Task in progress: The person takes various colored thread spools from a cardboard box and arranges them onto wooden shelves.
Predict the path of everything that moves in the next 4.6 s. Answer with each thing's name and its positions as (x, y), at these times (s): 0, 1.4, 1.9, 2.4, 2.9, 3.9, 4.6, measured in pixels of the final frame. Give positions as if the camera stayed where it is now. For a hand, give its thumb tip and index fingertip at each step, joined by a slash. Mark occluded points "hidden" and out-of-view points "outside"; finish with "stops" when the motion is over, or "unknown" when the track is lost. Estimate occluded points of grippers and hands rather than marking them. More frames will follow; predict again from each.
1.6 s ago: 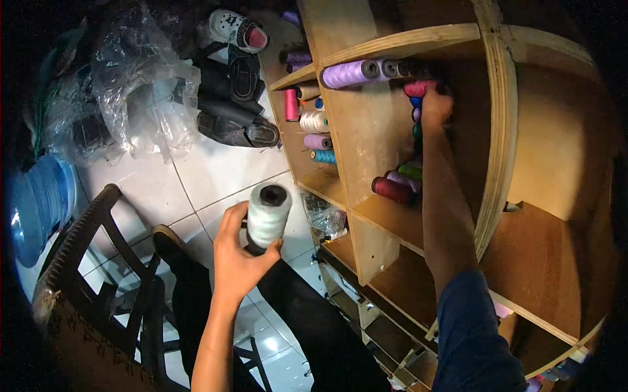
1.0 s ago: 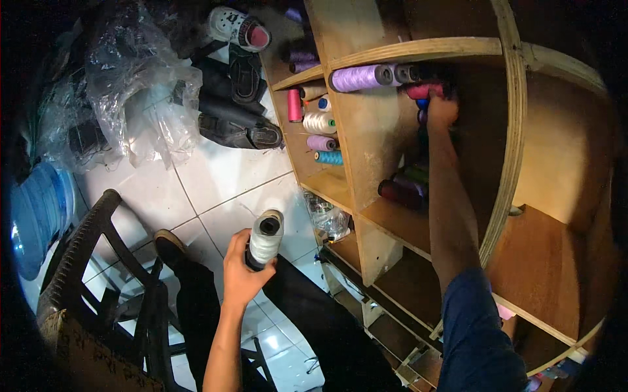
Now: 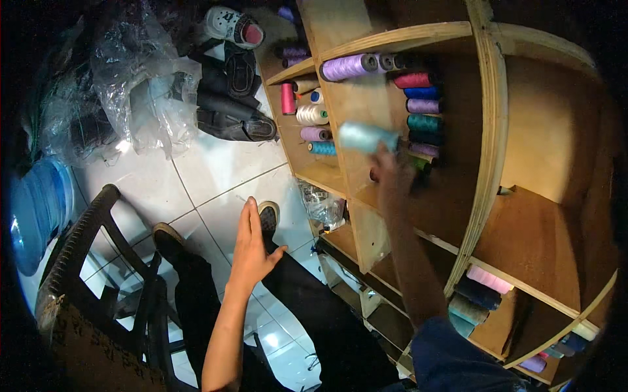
pale blue thread spool: (368, 138) (405, 82) (415, 85) stops
left hand: (282, 245)/(251, 196) (272, 245)/(252, 199) (272, 247)/(253, 203) (258, 373)/(251, 369) unknown
right hand: (376, 143)/(378, 140) (394, 83)/(393, 83) (393, 87)/(396, 87) (279, 231)/(276, 214) (231, 276)/(218, 260) unknown

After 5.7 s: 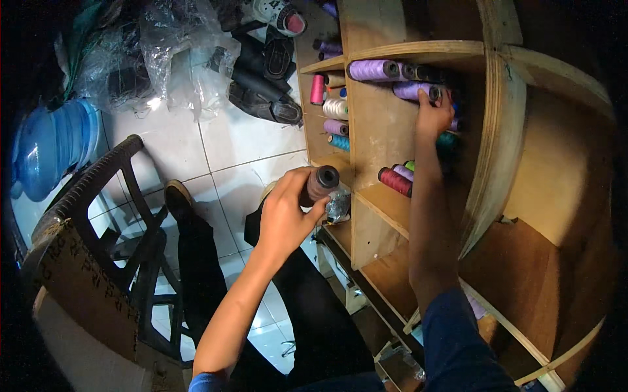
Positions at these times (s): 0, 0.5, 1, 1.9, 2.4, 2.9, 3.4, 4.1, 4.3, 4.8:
brown thread spool: (319, 184) (354, 162) (405, 93) (416, 99) (416, 99) (416, 99) (416, 99) (416, 99) (416, 99) hidden
lavender thread spool: (73, 360) (73, 360) (73, 360) (73, 360) (73, 360) (68, 351) hidden (392, 134) (389, 103) (388, 92)
grey thread spool: hidden hidden hidden hidden hidden (65, 349) hidden (230, 292) (236, 287) (251, 279)
left hand: (324, 197)/(313, 171) (336, 178)/(339, 137) (314, 192)/(309, 136) (211, 383)/(178, 371) (70, 350)/(79, 358) (69, 334)/(79, 343) unknown
right hand: (421, 88)/(441, 88) (356, 166)/(364, 146) (411, 92)/(423, 85) (310, 213)/(310, 201) (256, 210)/(251, 192) (249, 229)/(245, 210) (156, 381)/(127, 322) (391, 134)/(409, 126) (389, 104)/(406, 94) (390, 92)/(410, 83)

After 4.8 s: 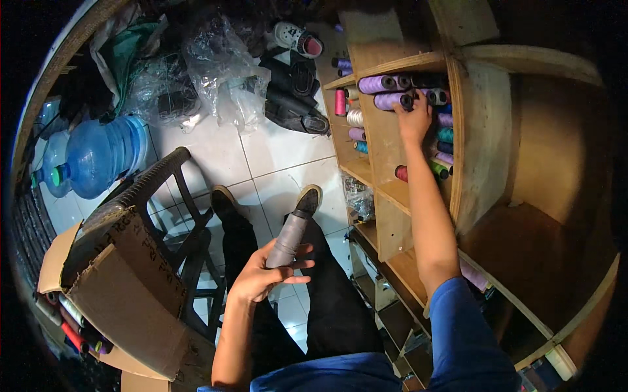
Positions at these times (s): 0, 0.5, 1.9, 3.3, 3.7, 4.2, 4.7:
grey thread spool: (287, 241) (338, 203) (380, 101) stops
red thread spool: (74, 337) (74, 337) (74, 337) (74, 337) (78, 330) (77, 366) (238, 324)
brown thread spool: (68, 324) (68, 324) (68, 324) (68, 324) (64, 311) hidden (201, 345)
pale blue thread spool: (73, 312) (73, 312) (73, 312) (73, 312) (72, 298) (93, 374) (188, 354)
left hand: (290, 273)/(298, 233) (323, 230)/(332, 183) (289, 233)/(271, 179) (78, 289)/(66, 311) (85, 285)/(70, 307) (95, 356)/(87, 361) (189, 366)/(197, 280)
right hand: (396, 100)/(412, 90) (357, 196)/(349, 187) (386, 102)/(394, 89) (289, 184)/(287, 171) (300, 204)/(300, 189) (299, 210)/(300, 194) (252, 283)/(229, 235)

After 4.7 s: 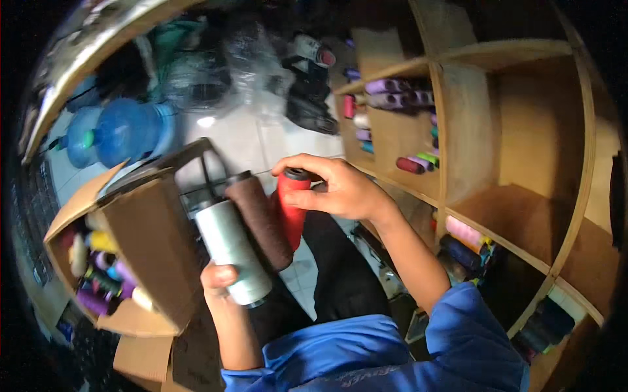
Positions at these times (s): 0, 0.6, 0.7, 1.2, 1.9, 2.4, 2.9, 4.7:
red thread spool: (292, 208) (431, 123) (438, 119) (438, 114) (438, 111) (432, 109) stops
brown thread spool: (259, 220) (323, 183) (325, 182) (320, 174) (322, 172) (324, 170) (337, 175) (419, 113)
pale blue thread spool: (232, 252) (320, 207) (321, 208) (317, 200) (318, 200) (319, 198) (321, 202) (314, 198)
left hand: (226, 271)/(243, 204) (332, 213)/(328, 196) (329, 214)/(324, 196) (325, 209)/(321, 193) (325, 209)/(321, 193) (327, 207)/(324, 192) (320, 212)/(330, 195) (316, 212)/(320, 183)
right hand: (294, 202)/(280, 165) (449, 121)/(457, 128) (448, 123)/(455, 130) (450, 112)/(457, 115) (445, 116)/(452, 117) (436, 114)/(437, 117) (338, 181)/(338, 175) (368, 159)/(366, 153)

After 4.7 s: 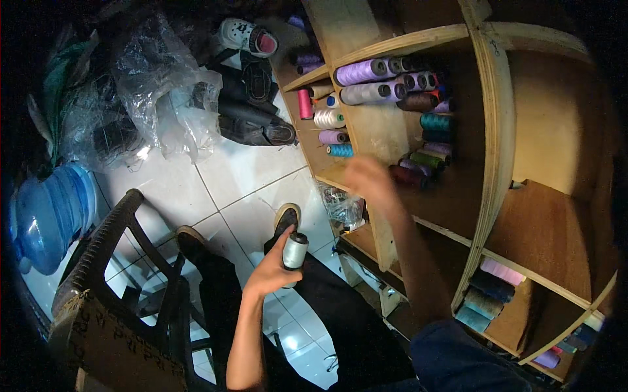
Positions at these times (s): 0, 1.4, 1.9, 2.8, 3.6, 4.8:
pale blue thread spool: (293, 254) (415, 101) hidden hidden hidden (433, 99)
beige thread spool: hidden hidden hidden hidden outside (413, 107)
yellow thread spool: hidden hidden (90, 386) (90, 386) hidden (394, 246)
left hand: (300, 272)/(295, 226) (317, 268)/(284, 213) (270, 322)/(255, 285) unknown
right hand: (353, 177)/(349, 168) (423, 97)/(436, 90) (343, 241)/(339, 229) (254, 290)/(241, 272) outside (412, 108)/(419, 107)

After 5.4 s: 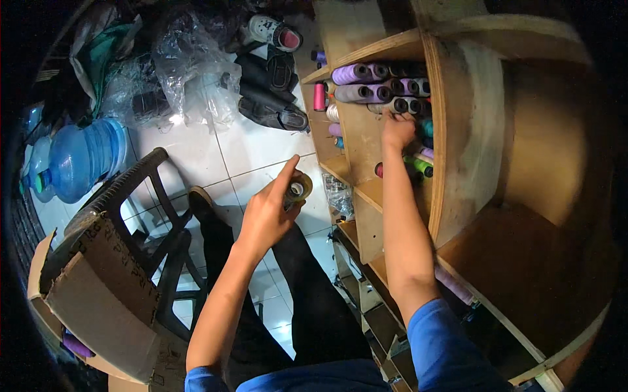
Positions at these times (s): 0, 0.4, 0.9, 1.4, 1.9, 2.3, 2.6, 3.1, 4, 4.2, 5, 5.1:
yellow thread spool: (297, 187) (325, 166) (364, 119) (365, 114) (368, 115) (368, 115) (368, 115) (368, 115) (369, 112) (359, 113) (369, 113) (369, 113)
dark green thread spool: (73, 333) (73, 333) (73, 333) (73, 333) (73, 333) (73, 333) (73, 333) hidden (348, 107) (340, 107) (350, 110) (350, 110)
left hand: (299, 202)/(295, 154) (319, 182)/(314, 130) (311, 191)/(288, 136) (275, 196)/(256, 148) (254, 222)/(241, 177) (101, 380)/(83, 369) (70, 339)/(64, 340) unknown
right hand: (382, 106)/(393, 108) (332, 181)/(343, 153) (349, 117)/(364, 114) (352, 111)/(366, 110) (335, 148)/(344, 143) (258, 197)/(259, 187) (216, 199)/(214, 186) (263, 211)/(265, 199) (355, 123)/(364, 115) (349, 115)/(358, 109) (347, 124)/(358, 118) (346, 125)/(357, 119)

